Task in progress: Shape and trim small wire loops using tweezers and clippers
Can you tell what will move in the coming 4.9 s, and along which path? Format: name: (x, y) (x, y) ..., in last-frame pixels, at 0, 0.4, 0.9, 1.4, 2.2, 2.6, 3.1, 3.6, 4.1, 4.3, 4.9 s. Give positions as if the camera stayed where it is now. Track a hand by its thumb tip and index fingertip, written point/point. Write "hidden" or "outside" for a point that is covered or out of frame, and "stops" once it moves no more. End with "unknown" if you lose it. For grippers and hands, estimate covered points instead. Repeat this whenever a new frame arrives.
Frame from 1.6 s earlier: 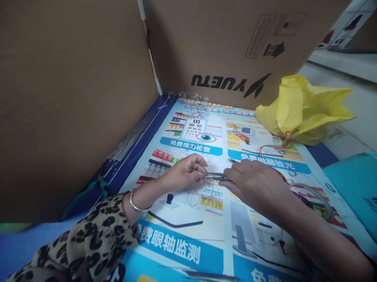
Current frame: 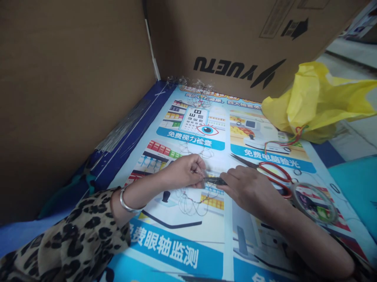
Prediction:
dark needle-nose pliers: (219, 181) (219, 181) (219, 180) (222, 174) (228, 170) (224, 179) (226, 177) (225, 178) (226, 176) (227, 175) (231, 172)
thin wire loop frame: (197, 185) (197, 185) (197, 185) (200, 182) (201, 180) (203, 184) (204, 185) (204, 186) (204, 184) (205, 184) (206, 181)
left hand: (206, 177)/(204, 170) (204, 177)/(204, 170) (205, 177)/(204, 170) (209, 174)/(205, 167) (209, 174)/(204, 167) (210, 176)/(206, 171) (211, 178)/(209, 178) (212, 178)/(208, 182) (210, 174)/(207, 178) (210, 174)/(207, 177) (208, 173)/(211, 170)
right hand: (219, 186)/(227, 186) (219, 186)/(226, 186) (218, 186)/(225, 185) (220, 179)/(220, 176) (224, 177)/(224, 180) (219, 182)/(226, 190) (223, 181)/(227, 188) (221, 182)/(225, 189) (221, 180)/(232, 189) (223, 180)/(232, 188) (226, 177)/(230, 185)

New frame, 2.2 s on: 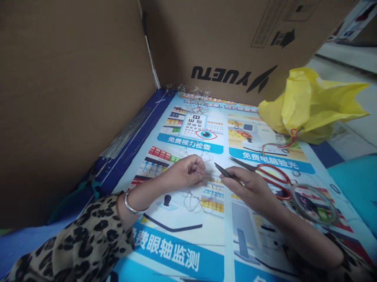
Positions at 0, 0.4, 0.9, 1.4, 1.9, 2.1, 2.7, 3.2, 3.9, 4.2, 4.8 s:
dark needle-nose pliers: (226, 173) (222, 181) (225, 180) (223, 181) (224, 179) (225, 178) (229, 174) (227, 175) (228, 175) (227, 175) (230, 171)
left hand: (207, 177)/(203, 171) (209, 180)/(204, 175) (210, 181)/(208, 181) (210, 181)/(207, 185) (209, 177)/(206, 181) (208, 177)/(206, 180) (207, 176)/(210, 173) (209, 176)/(207, 176) (209, 176)/(205, 176) (207, 175)/(204, 174) (207, 174)/(203, 167)
right hand: (222, 179)/(223, 183) (217, 185)/(224, 193) (221, 184)/(226, 191) (220, 185)/(224, 191) (220, 183)/(230, 191) (221, 183)/(231, 191) (224, 180)/(229, 187) (225, 183)/(231, 189) (224, 182)/(229, 189) (224, 182)/(230, 189) (226, 177)/(220, 167)

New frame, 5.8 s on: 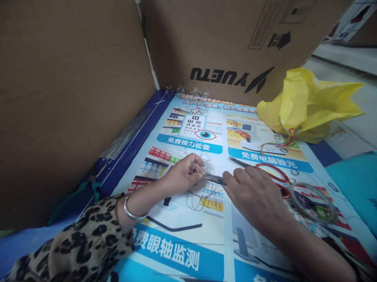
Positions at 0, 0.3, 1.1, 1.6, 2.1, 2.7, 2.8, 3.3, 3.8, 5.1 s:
dark needle-nose pliers: (220, 180) (219, 181) (219, 183) (229, 173) (224, 180) (219, 184) stops
left hand: (205, 175)/(202, 168) (205, 176)/(203, 169) (204, 177)/(203, 170) (208, 177)/(204, 170) (207, 181)/(204, 170) (203, 182)/(203, 172) (203, 182)/(204, 173) (203, 183)/(203, 174) (203, 182)/(202, 173) (206, 181)/(203, 172)
right hand: (232, 181)/(229, 183) (228, 183)/(229, 186) (229, 186)/(230, 190) (226, 177)/(229, 175) (221, 183)/(226, 183) (222, 186)/(227, 187) (223, 186)/(227, 188) (224, 186)/(227, 188) (232, 184)/(229, 188) (226, 184)/(227, 187)

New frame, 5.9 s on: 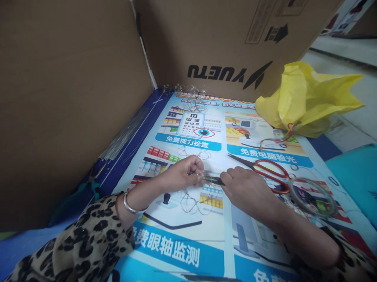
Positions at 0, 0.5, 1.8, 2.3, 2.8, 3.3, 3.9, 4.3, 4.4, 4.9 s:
right hand: (226, 181)/(227, 184) (228, 181)/(228, 185) (227, 183)/(227, 186) (225, 184)/(226, 185) (226, 181)/(226, 184) (219, 183)/(224, 184) (219, 184)/(223, 185) (221, 184)/(224, 185) (221, 184)/(224, 184) (227, 182)/(226, 184)

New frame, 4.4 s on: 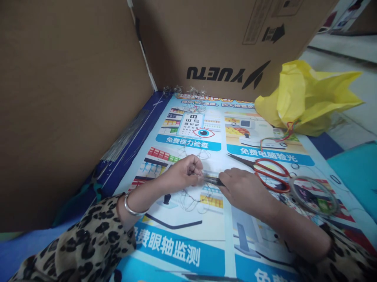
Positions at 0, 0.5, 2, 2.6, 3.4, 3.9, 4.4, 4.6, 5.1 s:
dark needle-nose pliers: (216, 181) (217, 181) (217, 180) (216, 180) (217, 181) (219, 177) (222, 168) (226, 167) (220, 170)
thin wire loop frame: (196, 183) (196, 183) (197, 181) (197, 181) (198, 182) (199, 179) (201, 174) (200, 174) (199, 184)
left hand: (203, 179)/(201, 170) (204, 177)/(199, 171) (203, 175)/(198, 169) (202, 177)/(200, 170) (203, 175)/(200, 171) (203, 173)/(200, 169) (198, 172)/(202, 162) (195, 166)/(200, 157) (181, 184)/(186, 182)
right hand: (221, 183)/(224, 184) (227, 181)/(227, 184) (219, 184)/(225, 185) (218, 184)/(224, 184) (219, 184)/(225, 186) (219, 181)/(227, 182) (222, 172)/(230, 174) (223, 169)/(228, 171) (220, 175)/(218, 170)

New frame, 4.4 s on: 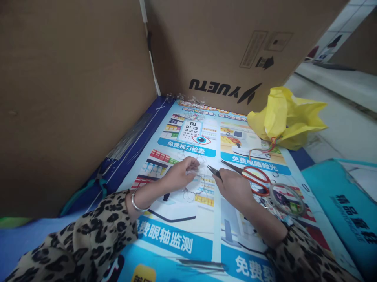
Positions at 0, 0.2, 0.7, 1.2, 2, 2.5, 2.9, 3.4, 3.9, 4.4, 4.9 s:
dark needle-nose pliers: (216, 172) (218, 172) (213, 174) (215, 174) (209, 177) (211, 176) (210, 176) (212, 175) (220, 165) (248, 134) (237, 189)
thin wire loop frame: (197, 176) (197, 176) (196, 184) (198, 182) (193, 180) (195, 181) (194, 181) (194, 180) (195, 179) (194, 181) (197, 193)
left hand: (195, 174)/(199, 166) (193, 169)/(197, 162) (181, 183)/(185, 182) (185, 186)/(188, 181) (176, 191)/(183, 181) (180, 186)/(180, 176) (188, 196)/(189, 179) (185, 196)/(186, 179) (178, 189)/(181, 178) (173, 186)/(176, 192) (175, 193)/(174, 204)
right hand: (216, 176)/(221, 178) (216, 174)/(220, 175) (213, 178)/(212, 174) (213, 180)/(208, 172) (211, 181)/(207, 177) (210, 179)/(207, 172) (209, 180)/(205, 175) (209, 178)/(208, 178) (217, 171)/(212, 162) (239, 143)/(228, 143) (227, 201)/(229, 203)

